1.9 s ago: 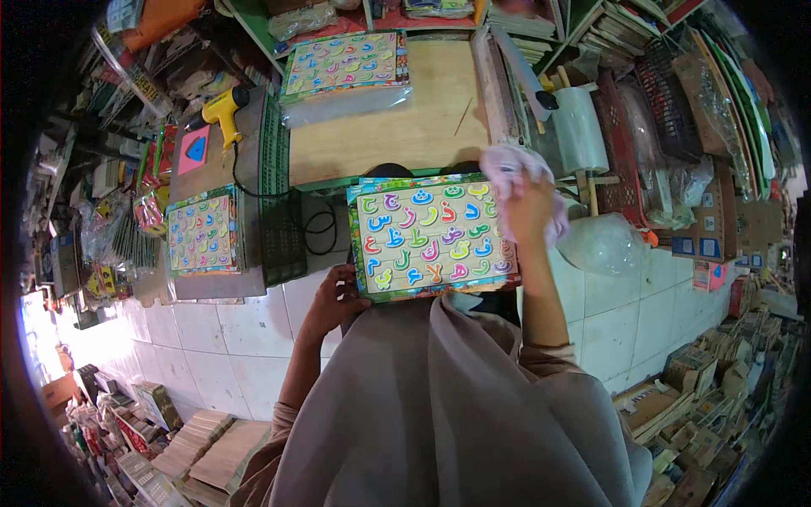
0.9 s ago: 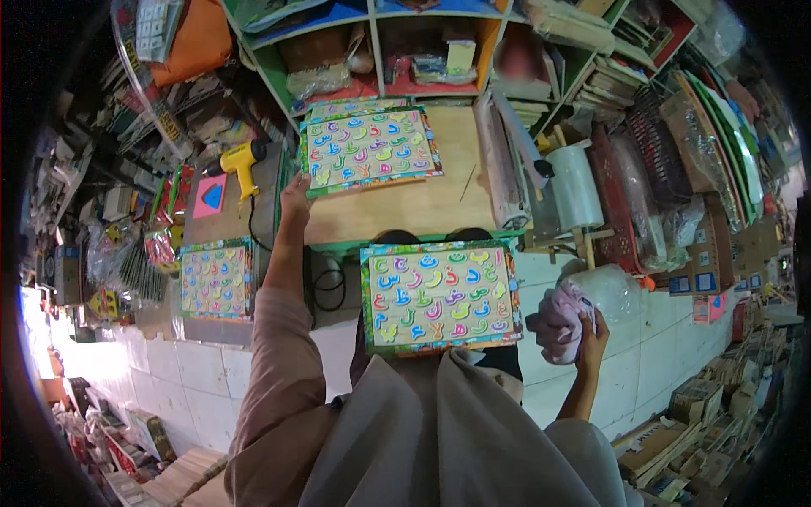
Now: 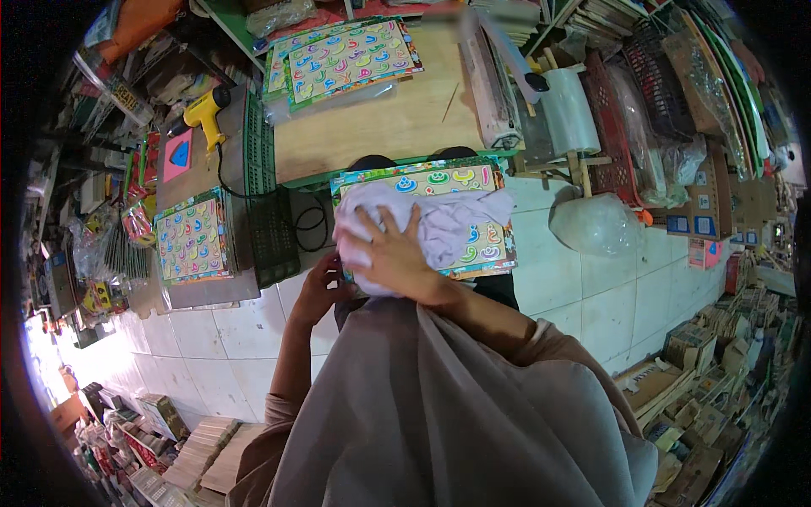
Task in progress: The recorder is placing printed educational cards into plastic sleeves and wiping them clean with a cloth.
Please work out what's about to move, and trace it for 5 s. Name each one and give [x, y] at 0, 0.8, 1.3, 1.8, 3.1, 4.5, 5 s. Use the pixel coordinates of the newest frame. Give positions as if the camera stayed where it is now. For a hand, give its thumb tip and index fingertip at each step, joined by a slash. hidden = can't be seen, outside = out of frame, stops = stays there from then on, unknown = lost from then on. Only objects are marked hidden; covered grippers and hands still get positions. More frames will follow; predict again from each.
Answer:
pink cloth: [418, 228] [433, 138] [363, 133] stops
Arabic alphabet puzzle board: [424, 218] [424, 218] [424, 218] [424, 218] [418, 206] [420, 93] [396, 81]
clear plastic sleeve: hidden hidden [497, 94] [507, 95] [423, 126] [408, 86] [392, 87]
left hand: [354, 291]/[343, 253] [328, 229]/[307, 194] [322, 213]/[307, 186] [483, 148]/[479, 123] [369, 112]/[369, 104] [338, 97]/[335, 100] [323, 98]/[330, 97]
right hand: [355, 266]/[348, 229] [468, 142]/[466, 110] [501, 139]/[517, 134] [531, 95]/[529, 92] [523, 229]/[522, 229] [504, 120]/[507, 111] [475, 107]/[482, 98]

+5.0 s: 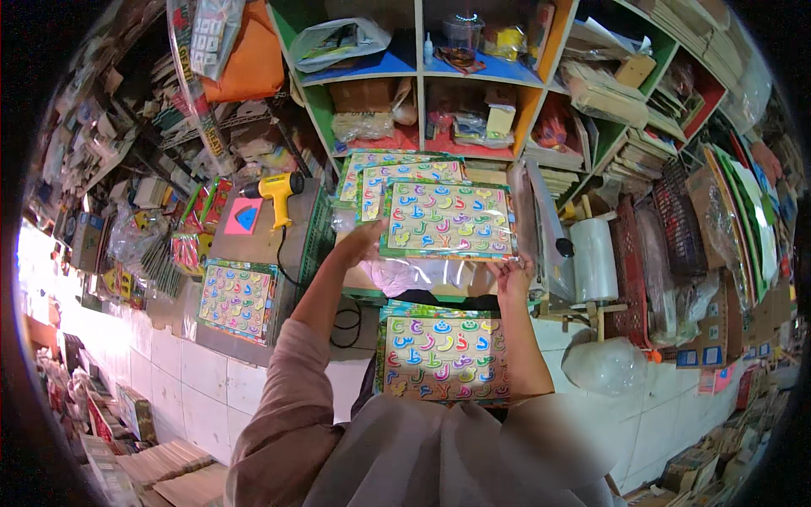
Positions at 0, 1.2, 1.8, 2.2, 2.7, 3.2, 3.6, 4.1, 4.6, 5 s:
Arabic alphabet puzzle board: [450, 221] [442, 207] [453, 204] [467, 207] [466, 206] [467, 207] [475, 214] stops
clear plastic sleeve: [446, 233] [451, 215] [462, 213] [474, 216] [474, 215] [473, 216] [479, 222] stops
left hand: [388, 229]/[393, 227] [381, 224]/[384, 207] [399, 221]/[397, 205] [409, 223]/[409, 210] [410, 221]/[408, 209] [411, 229]/[412, 216] [420, 232]/[422, 215] [418, 239]/[422, 231] stops
right hand: [511, 259]/[519, 252] [556, 270]/[559, 264] [544, 269]/[551, 265] [540, 257]/[541, 251] [557, 271]/[543, 281] [570, 256]/[571, 255] [560, 244]/[569, 233] [543, 231]/[543, 226] [541, 236]/[545, 235] [537, 243]/[545, 240]

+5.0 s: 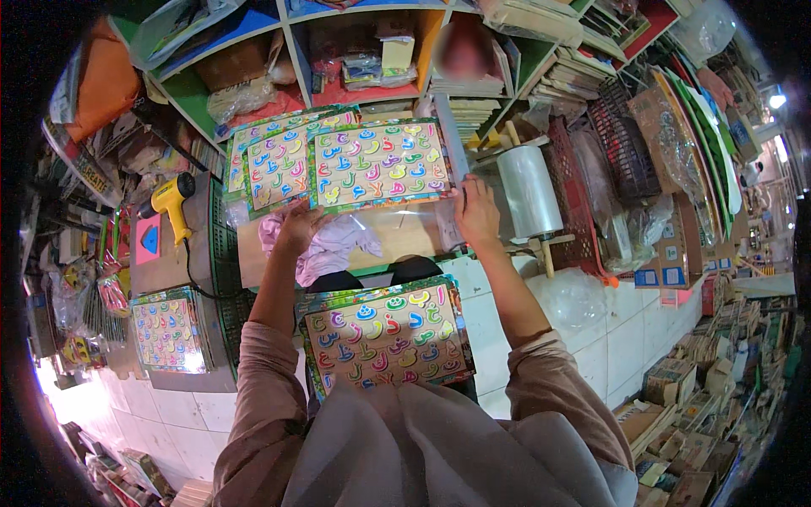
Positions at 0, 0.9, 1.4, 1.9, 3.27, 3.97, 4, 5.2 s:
Arabic alphabet puzzle board: [281, 165] [317, 153] [337, 181] [403, 325] [378, 327] [378, 327] [378, 327] [343, 313]
Arabic alphabet puzzle board: [381, 164] [217, 218] [198, 197] [296, 147] [291, 150] [284, 140] stops
clear plastic sleeve: [384, 177] [227, 231] [205, 210] [296, 163] [288, 165] [250, 168] stops
clear plastic sleeve: hidden hidden hidden hidden [443, 177] [382, 247] [378, 251] [352, 213]
left hand: [318, 208]/[321, 196] [189, 306]/[187, 293] [168, 277]/[171, 271] [241, 196]/[247, 189] [246, 202]/[230, 185] [330, 237]/[329, 225] [319, 241]/[317, 223] [293, 206]/[288, 204]
right hand: [458, 191]/[467, 185] [370, 164]/[380, 156] [426, 190]/[430, 192] [515, 342]/[516, 344] [470, 211]/[472, 207] [462, 303]/[473, 298] [463, 315]/[475, 312] [434, 254]/[424, 253]

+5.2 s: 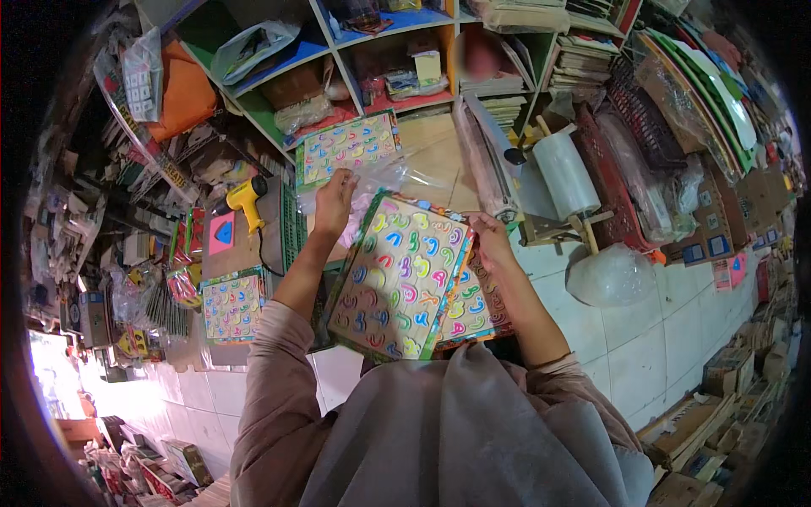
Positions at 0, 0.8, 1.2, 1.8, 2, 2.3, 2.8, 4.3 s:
Arabic alphabet puzzle board: [399, 276] [423, 179] [396, 175] [390, 168] [390, 172] [392, 169] [393, 162] [426, 154]
clear plastic sleeve: [403, 184] [413, 188] [396, 186] [391, 182] [392, 183] [396, 179] [399, 173] [429, 165]
left hand: [355, 179]/[351, 180] [359, 217]/[337, 198] [345, 195]/[345, 197] [342, 210]/[349, 202] [338, 211]/[344, 202] [335, 204]/[341, 193] [330, 192]/[333, 183] [375, 190]/[378, 180]
right hand: [475, 217]/[466, 217] [499, 190]/[498, 186] [474, 187]/[473, 183] [467, 184]/[468, 177] [473, 195]/[471, 188] [530, 198]/[529, 198] [531, 196]/[528, 212] [507, 161]/[505, 155]

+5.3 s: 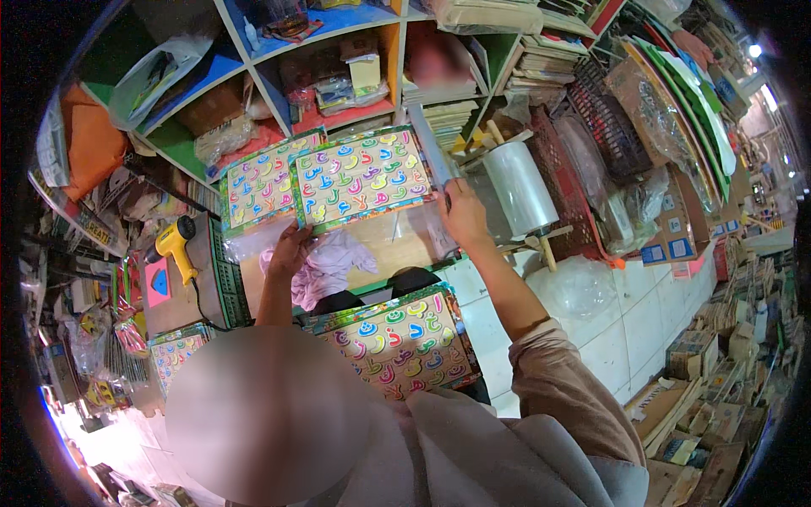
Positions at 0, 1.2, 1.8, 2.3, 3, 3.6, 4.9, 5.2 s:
pink cloth: [326, 269] [326, 269] [326, 269] [315, 266] [355, 349] [351, 352] [530, 337] [358, 381]
Arabic alphabet puzzle board: [364, 177] [279, 185] [277, 182] [234, 194] stops
Arabic alphabet puzzle board: [395, 345] [395, 345] [395, 345] [395, 345] [395, 345] [395, 345] [297, 193] [297, 198]
clear plastic sleeve: [369, 191] [279, 198] [275, 193] [238, 229] stops
heat sealer arm with black knob: [432, 152] [444, 164] stops
left hand: [307, 226]/[312, 217] [242, 242]/[216, 228] [247, 241]/[225, 208] [265, 277]/[228, 262] [330, 385]/[322, 367] [324, 382]/[314, 364] [258, 248]/[254, 238] [308, 350]/[307, 328]
right hand: [441, 194]/[450, 192] [312, 247]/[317, 226] [331, 209]/[342, 163] [314, 274]/[301, 260] [364, 372]/[351, 345] [377, 399]/[354, 378] [532, 362]/[538, 329] [366, 424]/[337, 395]

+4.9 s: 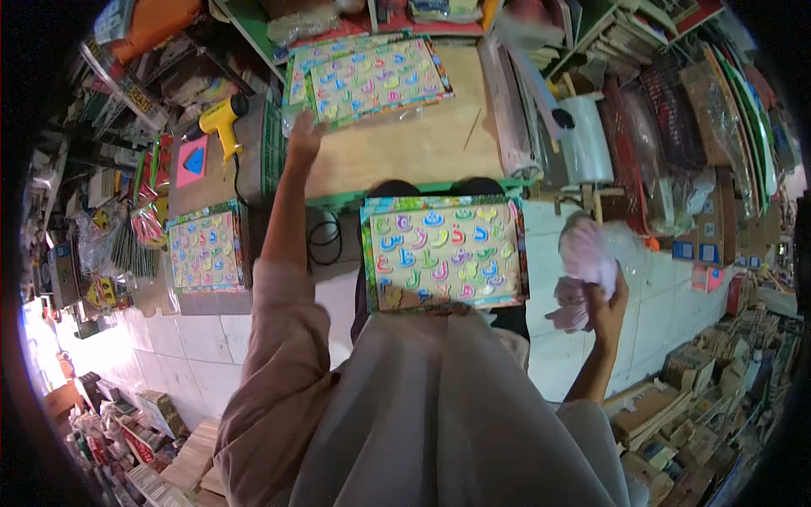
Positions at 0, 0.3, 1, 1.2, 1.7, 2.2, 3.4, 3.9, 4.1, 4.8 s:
pink cloth: [584, 269] [406, 279] [488, 247] [390, 244] [567, 237] [451, 144] [473, 160] stops
Arabic alphabet puzzle board: [444, 255] [448, 253] [436, 256] [472, 250] [449, 254] [461, 263] [519, 253] [507, 244] [497, 246] [498, 229]
small tan puzzle piece: hidden hidden hidden hidden hidden hidden [547, 248] [547, 248] [547, 248] [550, 226]
left hand: [322, 127]/[317, 118] [358, 234]/[360, 213] [359, 236]/[360, 208] [355, 234]/[358, 211] [358, 239]/[355, 209] [393, 246]/[383, 216] [442, 268]/[429, 214] [431, 267]/[428, 223] [415, 251]/[419, 223] [441, 252]/[442, 232]
right hand: [590, 287]/[600, 257] [412, 321]/[392, 280] [490, 271]/[492, 242] [386, 285]/[377, 256] [573, 235]/[585, 220] [499, 160]/[519, 124] [525, 338]/[528, 343] [532, 306]/[533, 307] [542, 271]/[535, 273] [544, 231]/[546, 230]

